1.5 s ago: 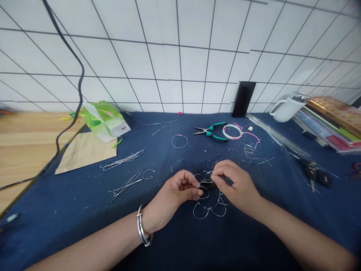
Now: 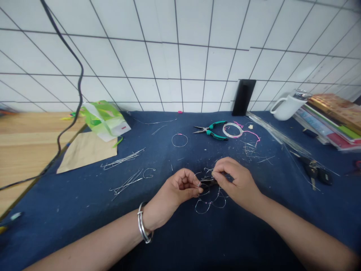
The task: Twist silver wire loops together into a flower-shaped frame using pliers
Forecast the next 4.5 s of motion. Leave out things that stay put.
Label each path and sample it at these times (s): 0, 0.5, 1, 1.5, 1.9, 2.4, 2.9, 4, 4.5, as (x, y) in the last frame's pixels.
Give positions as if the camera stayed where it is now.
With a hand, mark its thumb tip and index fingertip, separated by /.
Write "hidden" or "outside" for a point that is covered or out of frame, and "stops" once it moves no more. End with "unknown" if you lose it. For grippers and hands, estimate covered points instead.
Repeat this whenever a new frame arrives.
silver wire flower frame: (209, 192) (210, 193) (210, 193) (209, 196) (206, 200) (204, 197) stops
left hand: (202, 191)/(197, 182) (201, 190)/(198, 182) (199, 190)/(198, 181) (201, 188)/(200, 180) (202, 189)/(204, 184) (199, 184)/(200, 183) (200, 184)/(197, 184) (196, 187)/(195, 189) (197, 187)/(195, 188)
right hand: (218, 173)/(216, 178) (218, 173)/(216, 178) (218, 173)/(217, 179) (216, 175)/(214, 181) (212, 179)/(210, 184) (214, 183)/(212, 188) (211, 180)/(211, 187) (211, 193)/(206, 203) (211, 194)/(207, 206)

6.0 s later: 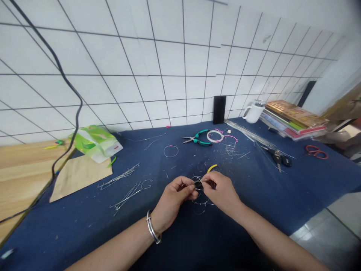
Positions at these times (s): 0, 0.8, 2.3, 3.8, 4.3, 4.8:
right hand: (207, 183)/(203, 184) (204, 185)/(202, 188) (201, 182)/(199, 186) (202, 186)/(199, 185) stops

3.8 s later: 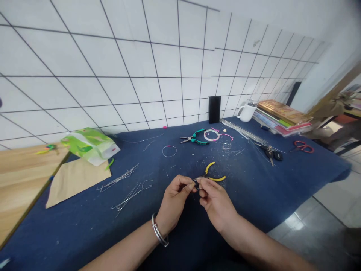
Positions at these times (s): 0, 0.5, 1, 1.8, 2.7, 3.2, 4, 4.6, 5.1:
left hand: (193, 184)/(193, 186) (192, 183)/(193, 182) (192, 183)/(192, 182) (197, 186)/(199, 181) (196, 185)/(198, 182) (198, 187)/(202, 185) (198, 187)/(203, 184) (199, 189)/(202, 185) (199, 188)/(201, 187)
right hand: (203, 181)/(200, 181) (202, 180)/(200, 181) (201, 182)/(200, 184) (204, 181)/(202, 183) (204, 185)/(204, 187) (206, 187)/(205, 185) stops

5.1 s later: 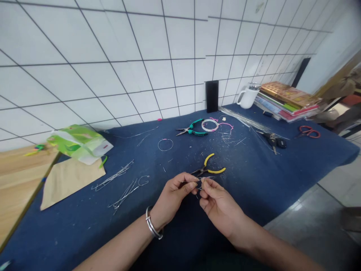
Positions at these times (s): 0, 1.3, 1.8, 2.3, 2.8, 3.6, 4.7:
silver wire flower frame: (200, 187) (199, 188) (200, 189) (199, 188) (202, 189) (205, 191) (206, 191)
left hand: (196, 183)/(198, 181) (196, 183)/(201, 182) (196, 184)/(199, 180) (197, 185)/(200, 182) (200, 188)/(199, 187) (203, 194)/(205, 186) (203, 196)/(204, 189)
right hand: (204, 183)/(205, 181) (203, 185)/(203, 182) (203, 185)/(202, 183) (202, 186)/(200, 186) (205, 185)/(204, 184) (209, 188)/(208, 188) (210, 186)/(209, 190)

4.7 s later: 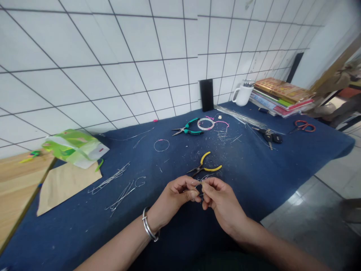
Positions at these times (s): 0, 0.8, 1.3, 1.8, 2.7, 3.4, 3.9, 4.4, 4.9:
left hand: (198, 193)/(199, 186) (199, 189)/(200, 184) (200, 190)/(201, 190) (202, 195)/(203, 192) (202, 196)/(205, 190) (199, 191)/(202, 187) (199, 193)/(203, 188) (199, 191)/(201, 189) (201, 194)/(204, 188)
right hand: (205, 183)/(204, 187) (206, 187)/(202, 188) (208, 185)/(204, 188) (210, 188)/(209, 194) (210, 193)/(210, 199) (206, 193)/(202, 195) stops

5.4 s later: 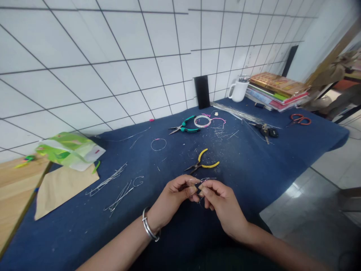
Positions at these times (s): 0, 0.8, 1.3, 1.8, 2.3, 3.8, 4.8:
silver wire flower frame: (201, 189) (200, 189) (200, 191) (198, 191) (197, 191) (195, 192) (180, 171)
yellow-handled pliers: (201, 163) (201, 163) (201, 163) (201, 163) (201, 163) (201, 163) (196, 149)
left hand: (197, 188)/(200, 183) (197, 186)/(202, 182) (197, 185)/(202, 185) (195, 185)/(199, 183) (194, 184)/(198, 181) (190, 182)/(194, 179) (173, 165)/(177, 162)
right hand: (205, 188)/(200, 189) (205, 187)/(201, 189) (204, 190)/(201, 191) (203, 190)/(201, 193) (203, 191)/(201, 195) (204, 195)/(199, 198) (202, 152)/(203, 152)

